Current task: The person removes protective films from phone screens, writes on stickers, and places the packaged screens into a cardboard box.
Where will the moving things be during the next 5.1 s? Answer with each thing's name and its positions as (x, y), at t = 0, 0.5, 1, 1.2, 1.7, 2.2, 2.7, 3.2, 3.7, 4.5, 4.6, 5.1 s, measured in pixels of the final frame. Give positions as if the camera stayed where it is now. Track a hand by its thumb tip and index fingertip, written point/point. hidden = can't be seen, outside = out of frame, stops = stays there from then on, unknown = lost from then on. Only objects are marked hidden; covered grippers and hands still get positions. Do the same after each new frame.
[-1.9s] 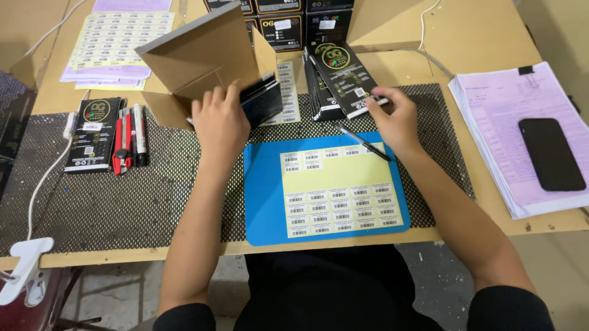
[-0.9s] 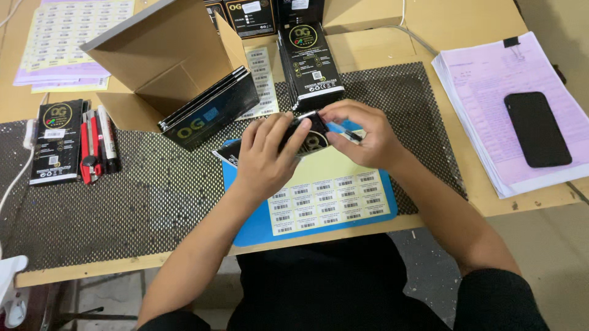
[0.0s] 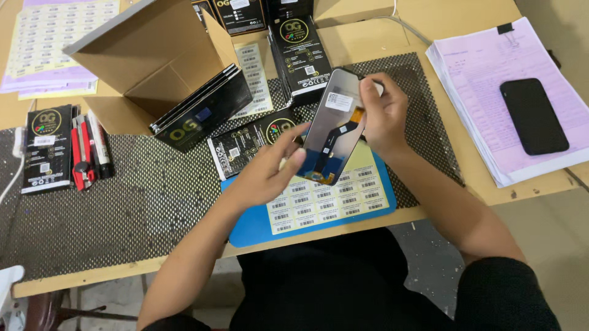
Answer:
phone screen with orange flex cable: (333, 127) (311, 105) (277, 93) (278, 98) (277, 92) (320, 79) (322, 88) (349, 79) (326, 103) (323, 104) (323, 102) (345, 88)
left hand: (302, 153)/(311, 124) (289, 141)/(294, 123) (292, 142)/(276, 110) (284, 139)/(270, 107) (292, 144)/(273, 104) (296, 158)/(290, 118) (305, 158)/(312, 159) (317, 167)/(281, 168) (307, 170)/(317, 180) (317, 165)/(319, 180) (319, 167)/(318, 178) (310, 158)/(323, 157)
right hand: (366, 81)/(362, 96) (324, 114)/(325, 99) (305, 176)/(304, 173) (305, 182)/(304, 181) (332, 124)/(332, 88) (331, 123)/(323, 121) (333, 129)/(332, 129) (351, 136)/(344, 135) (347, 130)/(339, 130) (337, 130)/(331, 130) (334, 129)/(330, 133) (354, 108)/(347, 111)

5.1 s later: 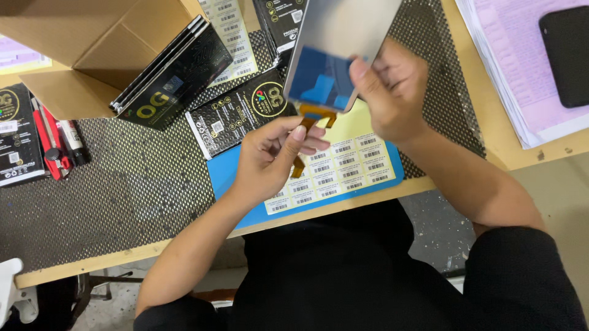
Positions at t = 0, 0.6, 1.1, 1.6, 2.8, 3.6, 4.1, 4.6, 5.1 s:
phone screen with orange flex cable: (341, 37) outside (317, 33) (305, 48) (311, 43) (296, 75) (283, 92) (262, 52) (290, 49)
clear printed protective film: hidden hidden hidden hidden hidden hidden hidden (262, 52) (290, 49)
left hand: (302, 132)/(318, 128) (320, 161)/(329, 157) (312, 177)/(314, 160) (315, 168)/(313, 155) (319, 152)/(324, 143) (309, 153)/(312, 145) (305, 132)/(303, 126) (217, 92)/(210, 71) (272, 112)/(249, 58)
right hand: (354, 65)/(345, 68) outside/(413, 19) (330, 66)/(348, 87) (329, 86)/(328, 94) (324, 81)/(325, 96) (321, 115)/(310, 116) (307, 99)/(321, 126) (335, 47)/(331, 18) (353, 20)/(355, 11)

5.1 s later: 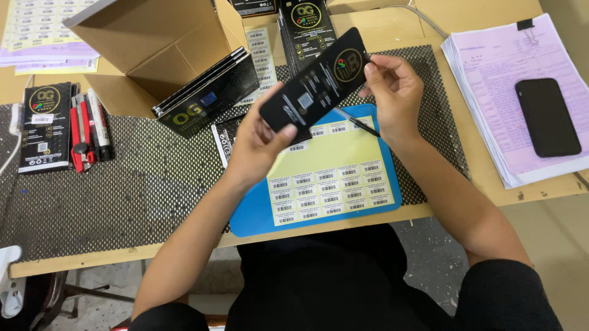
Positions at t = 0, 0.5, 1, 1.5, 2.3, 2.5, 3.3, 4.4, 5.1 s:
phone screen with orange flex cable: (316, 83) (284, 56) (272, 57) (293, 57) (277, 46) (277, 48) (311, 107) (306, 124) (310, 92)
clear printed protective film: (316, 83) (287, 106) (321, 113) (303, 125) (283, 143) (283, 141) (325, 98) (310, 115) (314, 90)
left hand: (296, 130)/(281, 85) (281, 119)/(268, 98) (274, 125)/(253, 98) (271, 132)/(248, 90) (256, 122)/(235, 81) (258, 122)/(228, 79) (287, 132)/(286, 93) (254, 108)/(277, 117) (264, 110)/(283, 97)
right hand: (368, 67)/(370, 61) (317, 141)/(316, 137) (397, 78)/(391, 80) (367, 113)/(367, 111) (340, 151)/(340, 152) (342, 148)/(341, 150) (378, 74)/(377, 79) (372, 84)/(374, 87) (398, 59)/(397, 60)

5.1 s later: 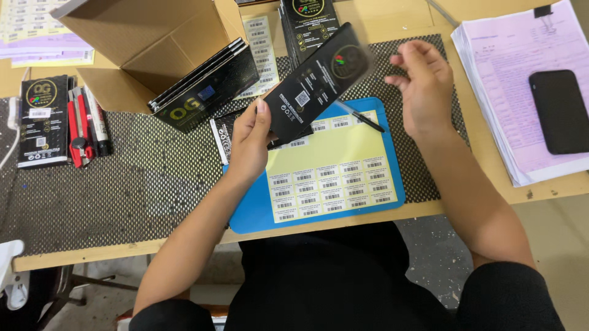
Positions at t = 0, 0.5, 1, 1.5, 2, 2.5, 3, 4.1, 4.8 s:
phone screen with orange flex cable: (311, 85) (325, 85) (319, 85) (330, 98) (346, 134) (256, 80) (249, 82) (255, 86) (270, 89)
clear printed protective film: (315, 83) (325, 85) (320, 85) (330, 98) hidden hidden hidden hidden hidden
left hand: (263, 105)/(283, 89) (279, 116)/(290, 92) (277, 113)/(293, 88) (265, 107)/(288, 94) (314, 152)/(338, 144) (259, 104)/(252, 83) (249, 100)/(248, 82) (255, 102)/(254, 83) (276, 112)/(267, 92)
right hand: (404, 49)/(403, 50) (307, 156)/(289, 131) (341, 102)/(343, 54) (366, 81)/(371, 55) (363, 107)/(368, 102) (315, 145)/(315, 141) (294, 139)/(295, 132) (307, 145)/(295, 138) (327, 105)/(327, 104)

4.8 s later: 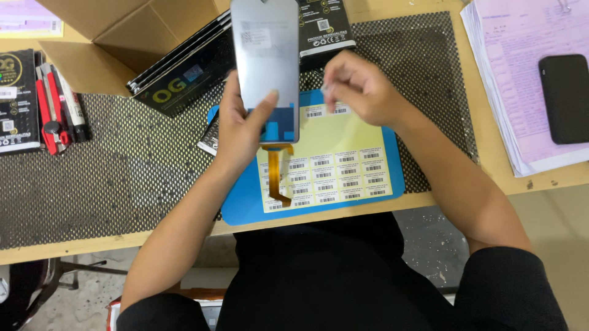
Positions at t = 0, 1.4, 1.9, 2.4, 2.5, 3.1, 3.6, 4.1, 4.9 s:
phone screen with orange flex cable: (267, 69) (297, 123) (294, 111) (313, 127) (315, 130) (319, 143) stops
clear and black pen: hidden hidden (361, 89) (376, 83) (370, 89) (355, 107) (354, 108) (355, 107) (352, 112)
small white barcode sticker: (328, 89) (299, 115) (292, 102) (305, 123) (306, 127) (303, 140) stops
left hand: (273, 95)/(263, 72) (281, 100)/(300, 115) (279, 92)/(287, 83) (293, 101)/(298, 108) (292, 104)/(294, 106) (282, 125)/(271, 108) (288, 125)/(276, 113) stops
right hand: (329, 88)/(329, 86) (327, 88)/(321, 82) (372, 114)/(369, 102) (328, 114)/(333, 102) (320, 118)/(327, 110) (311, 120)/(322, 123) (307, 119)/(325, 127) stops

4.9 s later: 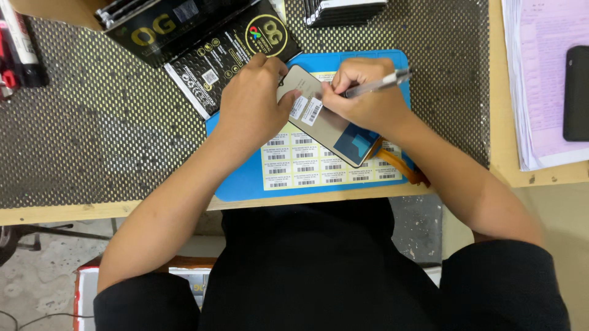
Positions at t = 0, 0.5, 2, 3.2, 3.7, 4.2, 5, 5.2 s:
black OG screen sleeve: (228, 58) (228, 58) (248, 54) (318, 55) (321, 44) outside outside outside
phone screen with orange flex cable: (330, 116) (333, 121) (366, 82) outside hidden hidden hidden hidden
clear and black pen: (373, 85) (358, 65) hidden (359, 85) stops
small white barcode sticker: (313, 111) (313, 110) (354, 70) outside hidden hidden hidden hidden
black OG screen sleeve: (348, 5) (348, 5) (348, 5) (348, 5) (348, 5) (348, 5) outside outside
left hand: (296, 92)/(281, 78) (318, 139)/(310, 78) (289, 60)/(247, 19) (319, 71)/outside (303, 65)/outside outside outside outside
right hand: (321, 83)/(342, 100) (357, 88)/(366, 73) (380, 63)/(366, 4) (407, 22)/outside (344, 50)/(348, 21) (360, 1)/outside outside outside

